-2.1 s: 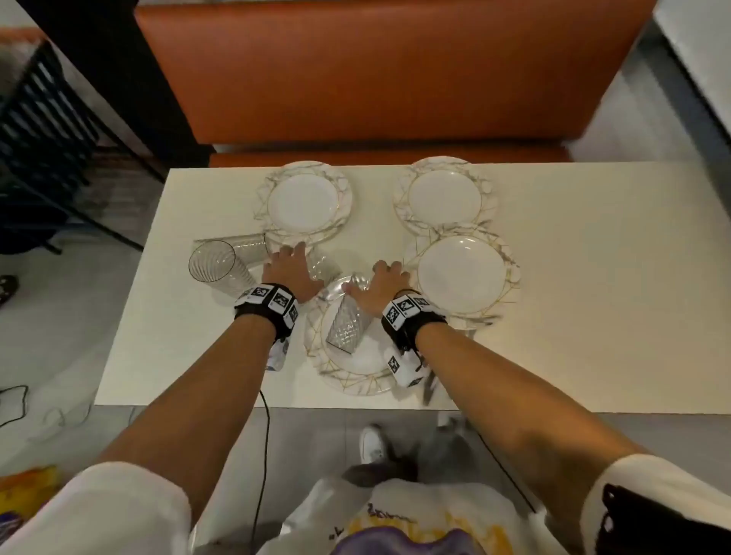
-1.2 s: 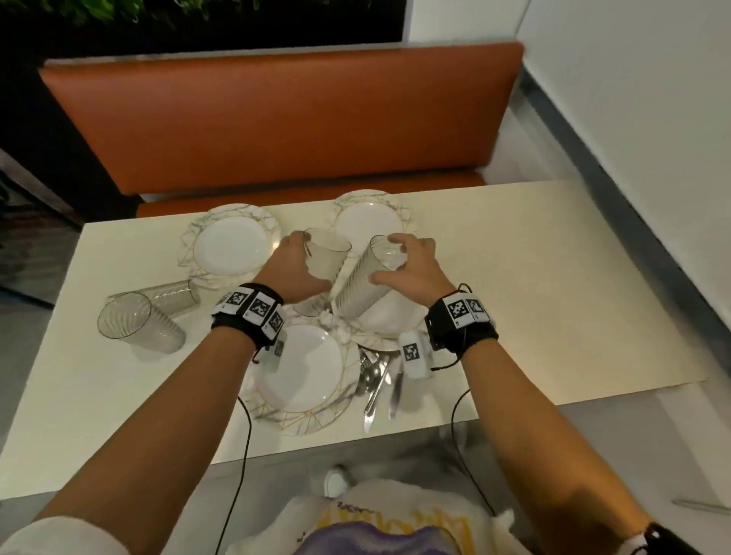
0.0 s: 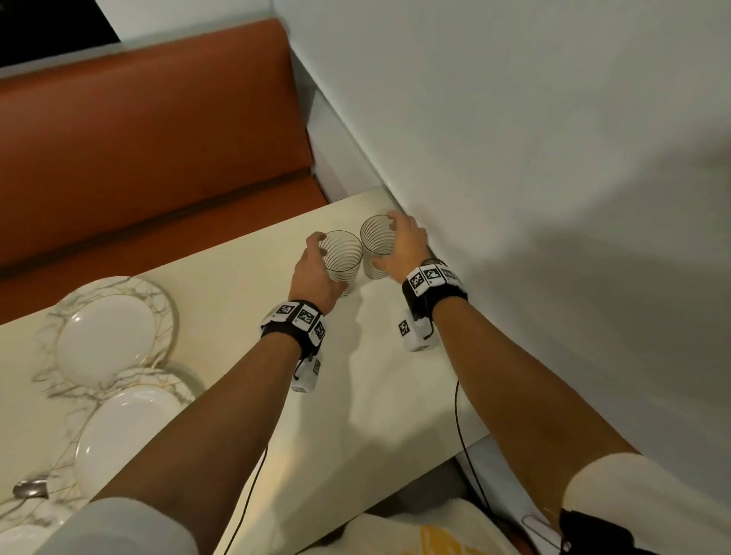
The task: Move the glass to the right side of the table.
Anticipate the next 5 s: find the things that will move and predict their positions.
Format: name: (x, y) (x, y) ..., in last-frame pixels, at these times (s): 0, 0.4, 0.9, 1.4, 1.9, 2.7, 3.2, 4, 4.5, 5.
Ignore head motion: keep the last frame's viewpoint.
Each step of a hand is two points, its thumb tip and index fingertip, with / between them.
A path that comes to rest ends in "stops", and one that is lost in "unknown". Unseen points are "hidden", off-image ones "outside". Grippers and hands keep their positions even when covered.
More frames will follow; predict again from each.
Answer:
clear ribbed glass: outside outside outside outside outside outside outside (156, 361) (292, 319) (319, 308)
clear ribbed glass: outside outside outside outside outside outside outside (246, 347) (359, 322) (384, 308)
left hand: (351, 286)/(324, 239) (352, 280)/(320, 239) (307, 298)/(287, 271) (90, 436)/(97, 425) outside outside outside (138, 382)/(88, 336) (300, 352)/(272, 301) (336, 323)/(296, 281)
right hand: (369, 260)/(390, 219) (370, 255)/(394, 206) (379, 254)/(385, 214) (148, 395)/(136, 391) outside outside outside (208, 383)/(244, 317) (343, 352)/(368, 301) (361, 324)/(404, 287)

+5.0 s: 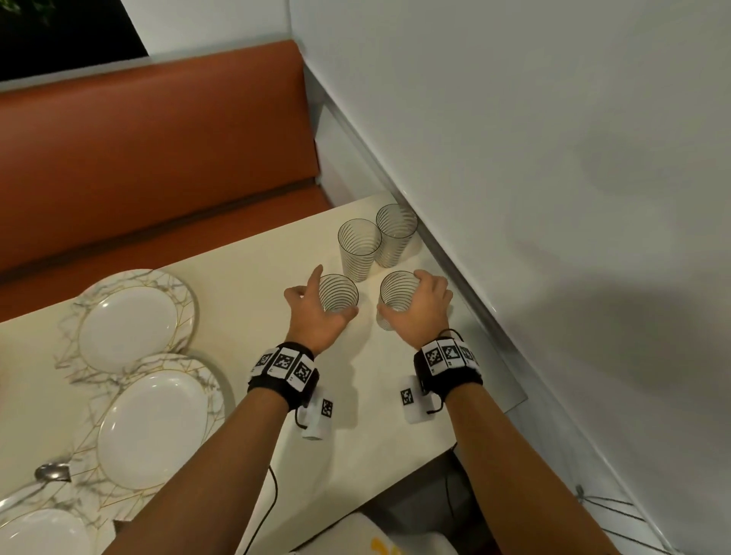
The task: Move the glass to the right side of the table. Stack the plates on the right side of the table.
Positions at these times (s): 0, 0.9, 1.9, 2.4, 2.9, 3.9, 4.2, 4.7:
clear ribbed glass: (337, 296) (372, 272) (392, 276) stops
clear ribbed glass: (397, 296) (412, 266) (424, 270) stops
white plate with gold marbled rim: (152, 428) (152, 428) (152, 428) (138, 439) (42, 419) outside outside outside
white plate with gold marbled rim: (128, 326) (128, 326) (128, 326) (128, 326) (128, 326) (148, 321) (155, 319) (157, 317)
left hand: (357, 305)/(318, 268) (393, 281)/(353, 260) (152, 400)/(156, 392) (15, 484)/(27, 470) (16, 441)/(43, 450) outside outside outside
right hand: (379, 308)/(418, 274) (397, 269)/(433, 247) (229, 381)/(223, 360) (206, 409)/(216, 385) (138, 353)/(127, 328) (178, 327)/(200, 301) (185, 317)/(202, 292) (178, 280)/(169, 266)

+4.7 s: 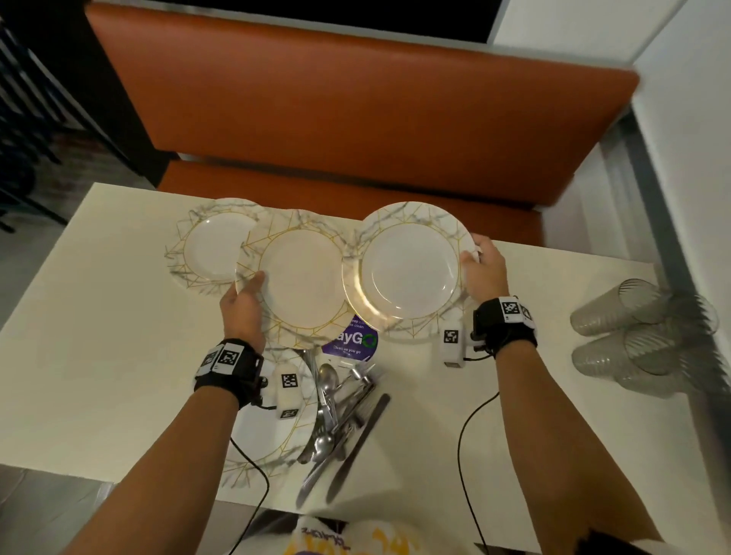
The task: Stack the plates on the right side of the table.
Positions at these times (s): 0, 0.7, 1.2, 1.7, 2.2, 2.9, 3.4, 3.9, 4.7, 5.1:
white plate with gold marbled rim: (409, 270) (336, 300) (263, 280) (171, 263) (166, 261) (230, 287) hidden hidden hidden hidden
white plate with gold marbled rim: (219, 245) (219, 245) (219, 245) (238, 240) (259, 250) (316, 289) (267, 304) (260, 304) (211, 355) (186, 335)
left hand: (268, 274)/(263, 270) (267, 282)/(266, 285) (193, 281)/(165, 250) (82, 257)/(63, 229) (81, 248)/(63, 220) (160, 267)/(155, 236) (178, 282)/(182, 264) (199, 295)/(180, 263) (143, 366)/(114, 341) (111, 342)/(89, 316)
right hand: (465, 256)/(460, 240) (395, 294)/(400, 272) (312, 286)/(329, 269) (256, 259)/(274, 253) (284, 264)/(284, 263) (363, 269)/(366, 258) (321, 302)/(333, 290) (317, 310)/(327, 294) (294, 403)/(317, 386) (298, 397)/(301, 404)

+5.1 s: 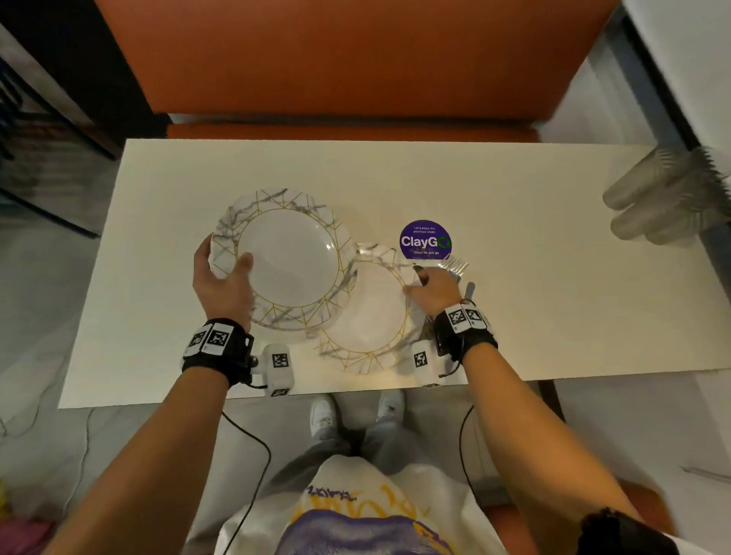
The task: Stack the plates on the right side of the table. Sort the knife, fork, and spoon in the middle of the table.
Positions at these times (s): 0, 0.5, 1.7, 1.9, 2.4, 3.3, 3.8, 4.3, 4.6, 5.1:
white plate with gold marbled rim: (286, 259) (265, 229) hidden hidden hidden hidden hidden hidden hidden hidden
white plate with gold marbled rim: (368, 308) (408, 271) (389, 267) (435, 272) (556, 297) (650, 291) (657, 293) stops
left hand: (248, 254)/(216, 236) (232, 215)/(211, 198) (346, 239)/(332, 216) (398, 242)/(384, 222) (532, 267)/(510, 252) (615, 270)/(599, 257) (564, 261)/(568, 262) (436, 267)/(439, 265) (420, 289)/(418, 283) (411, 297)/(412, 290)
right hand: (410, 287)/(415, 291) (470, 236)/(468, 229) (455, 265)/(456, 250) (493, 270)/(502, 260) (601, 307)/(616, 304) (693, 307)/(708, 303) (653, 296)/(661, 280) (496, 283)/(485, 276) (447, 293)/(447, 287) (448, 294)/(450, 287)

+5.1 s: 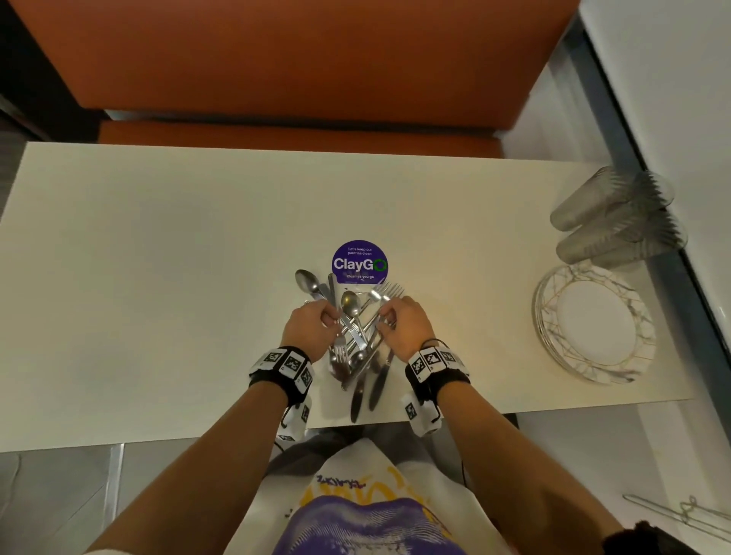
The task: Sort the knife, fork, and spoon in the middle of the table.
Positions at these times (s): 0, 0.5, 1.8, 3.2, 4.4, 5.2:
silver table knife: (340, 307) (327, 306) (315, 292) (292, 256) (267, 280) (251, 276)
silver table knife: hidden hidden hidden hidden (326, 289) (305, 283)
left hand: (337, 327)/(338, 320) (317, 320)/(313, 319) (312, 294)/(315, 300) (287, 273)/(302, 280) (262, 299)/(278, 301) (249, 295)/(266, 298)
right hand: (379, 324)/(380, 316) (352, 338)/(358, 331) (345, 326)/(344, 331) (317, 230)/(313, 233) (329, 297)/(340, 294) (313, 287)/(315, 286)

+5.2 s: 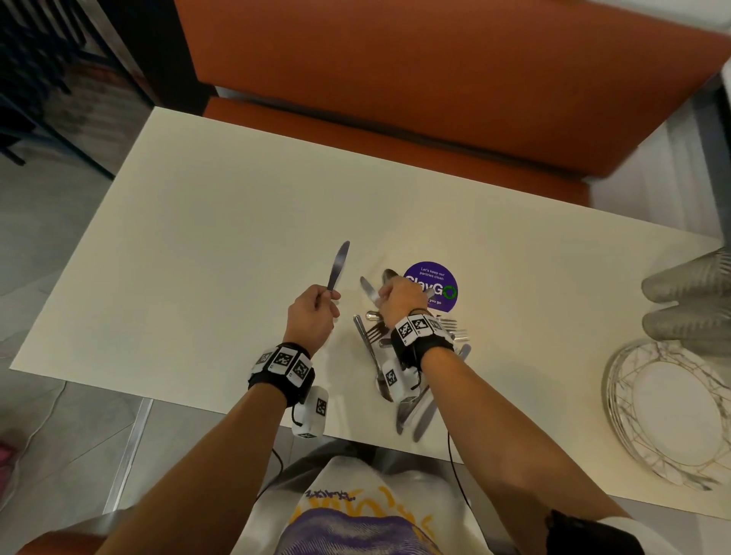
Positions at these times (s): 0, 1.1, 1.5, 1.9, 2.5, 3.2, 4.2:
silver table knife: (333, 278) (403, 250) (412, 266) (416, 286) (431, 312) (440, 305) (445, 291)
silver table knife: (372, 293) (405, 269) (415, 265) (419, 287) (434, 314) (443, 308) (448, 292)
silver table knife: (435, 404) (435, 404) (435, 404) (435, 404) (444, 390) (479, 378) (512, 347)
left hand: (321, 294)/(336, 300) (386, 274)/(400, 283) (395, 285)/(406, 300) (400, 308)/(406, 324) (418, 331)/(418, 347) (426, 326)/(425, 343) (431, 311)/(440, 327)
right hand: (380, 299)/(381, 298) (411, 250)/(412, 249) (429, 245)/(426, 255) (458, 295)/(451, 297) (456, 357)/(469, 342) (503, 366)/(505, 354) (520, 362)/(511, 359)

